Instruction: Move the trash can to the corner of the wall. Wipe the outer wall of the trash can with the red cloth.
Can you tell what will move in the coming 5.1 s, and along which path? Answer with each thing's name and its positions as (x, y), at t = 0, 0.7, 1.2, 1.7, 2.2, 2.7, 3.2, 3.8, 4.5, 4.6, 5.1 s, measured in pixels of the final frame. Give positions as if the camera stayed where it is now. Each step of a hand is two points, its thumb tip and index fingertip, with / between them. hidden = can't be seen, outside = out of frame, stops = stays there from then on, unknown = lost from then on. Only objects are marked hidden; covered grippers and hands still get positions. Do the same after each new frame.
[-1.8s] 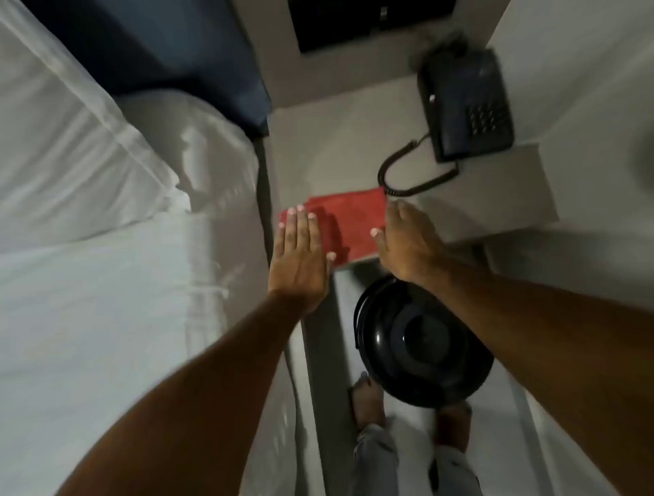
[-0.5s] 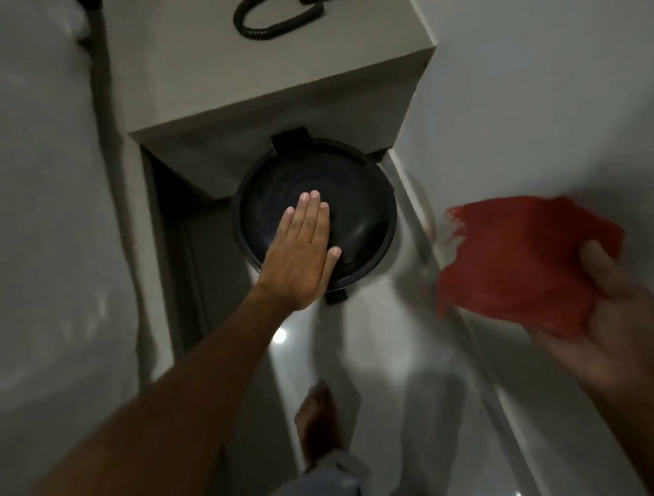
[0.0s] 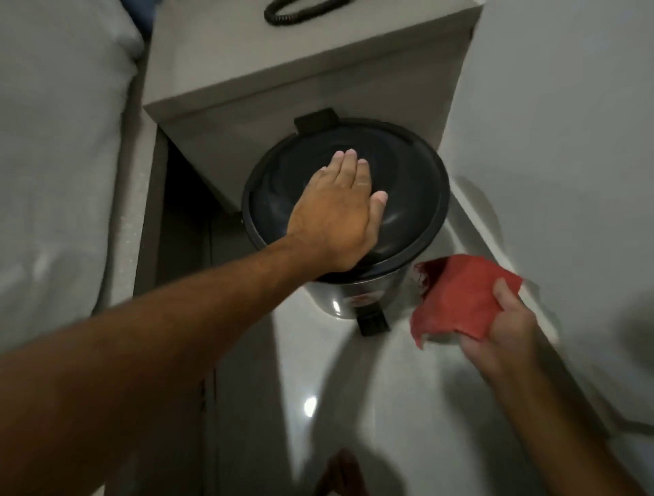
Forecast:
red cloth: (463, 297) (490, 311) (506, 208) (439, 306) (412, 245) (507, 294) (518, 305) (512, 305) (391, 228) (445, 264) (391, 224)
black pedal trash can: (345, 213) (353, 227) (337, 228) (338, 229) (337, 225) (360, 230) (362, 228) (353, 213) (349, 227) (344, 226) (339, 225)
left hand: (380, 191)/(361, 158) (408, 260)/(366, 155) (340, 236)/(321, 156) (328, 239)/(312, 152) (327, 240)/(302, 155) (358, 309)/(378, 188) (438, 277)/(402, 166) (382, 268)/(391, 174) (333, 200)/(320, 141) (328, 200)/(313, 130) (321, 201)/(302, 132)
right hand: (497, 279)/(472, 274) (518, 293)/(481, 290) (463, 210)/(454, 181) (414, 284)/(401, 290) (363, 252)/(394, 224) (517, 287)/(491, 284) (543, 295)/(520, 287) (536, 292)/(515, 283) (351, 280)/(357, 231) (400, 306)/(413, 264) (355, 268)/(353, 225)

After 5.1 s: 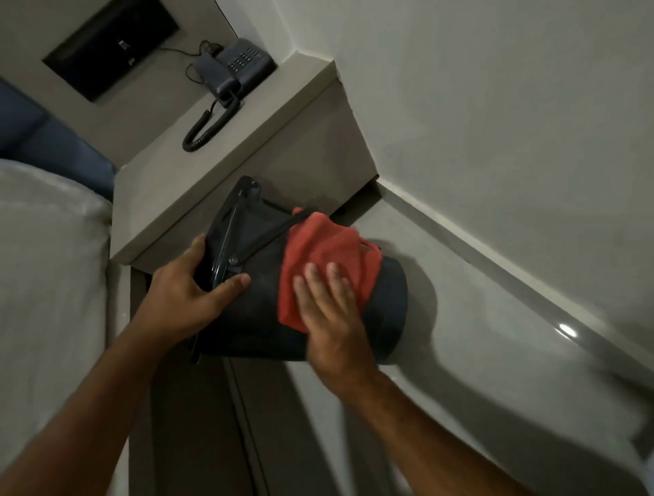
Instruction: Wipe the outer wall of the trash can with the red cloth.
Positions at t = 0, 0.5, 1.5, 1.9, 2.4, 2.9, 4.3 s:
red cloth: (327, 266) (380, 279) (442, 330) (531, 290) (491, 282) (426, 280) (464, 286)
black pedal trash can: (291, 284) (295, 285) (303, 289) (333, 279) (326, 265) (308, 281) (310, 285)
left hand: (247, 279)/(219, 228) (259, 276)/(225, 224) (257, 282)/(220, 233) (295, 344)/(299, 253) (371, 307)/(324, 224) (264, 275)/(231, 224) (294, 349)/(283, 271)
right hand: (318, 316)/(300, 280) (352, 311)/(340, 284) (423, 358)/(419, 329) (542, 269)/(524, 268) (511, 257)/(512, 248) (413, 297)/(421, 267) (467, 281)/(464, 259)

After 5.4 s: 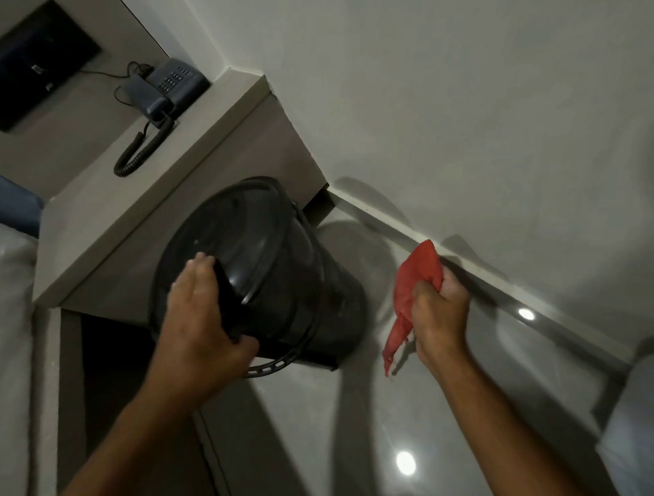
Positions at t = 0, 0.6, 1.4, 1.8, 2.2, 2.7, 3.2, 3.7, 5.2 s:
red cloth: (415, 288) (385, 280) (343, 259) (347, 322) (394, 305) (420, 272) (376, 246) (362, 265) (359, 229)
black pedal trash can: (261, 278) (269, 294) (281, 296) (245, 290) (257, 288) (271, 274) (273, 280) (267, 282) (245, 285)
left hand: (251, 339)/(218, 254) (204, 356)/(192, 301) (220, 367)/(180, 287) (234, 372)/(215, 298) (265, 337)/(227, 255) (263, 362)/(241, 236) (248, 282)/(220, 252) (219, 291)/(202, 246) (285, 344)/(244, 281)
right hand: (416, 286)/(407, 261) (346, 318)/(350, 283) (304, 285)/(291, 244) (338, 318)/(337, 295) (399, 287)/(401, 276) (422, 260)/(421, 247) (365, 253)/(364, 227) (353, 281)/(361, 252) (362, 208)/(356, 214)

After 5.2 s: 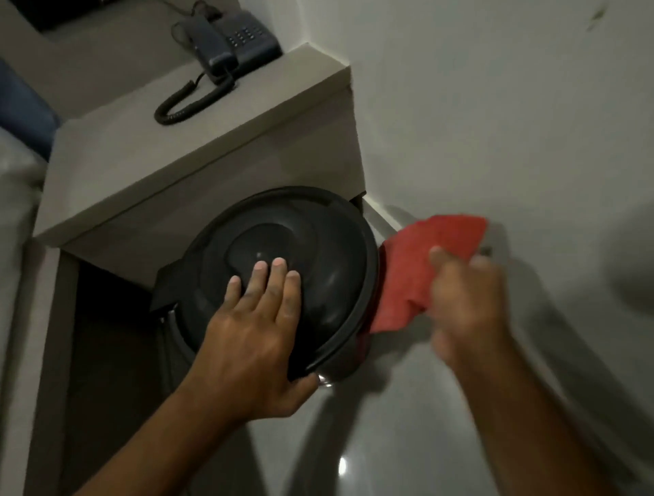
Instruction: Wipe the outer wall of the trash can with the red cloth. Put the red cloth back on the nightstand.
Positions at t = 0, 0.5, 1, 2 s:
red cloth: (421, 268) (244, 32) hidden (77, 122)
black pedal trash can: (278, 286) (291, 296) stops
left hand: (315, 368)/(281, 284) (151, 197)/(165, 215) unknown
right hand: (430, 247)/(423, 252) outside unknown

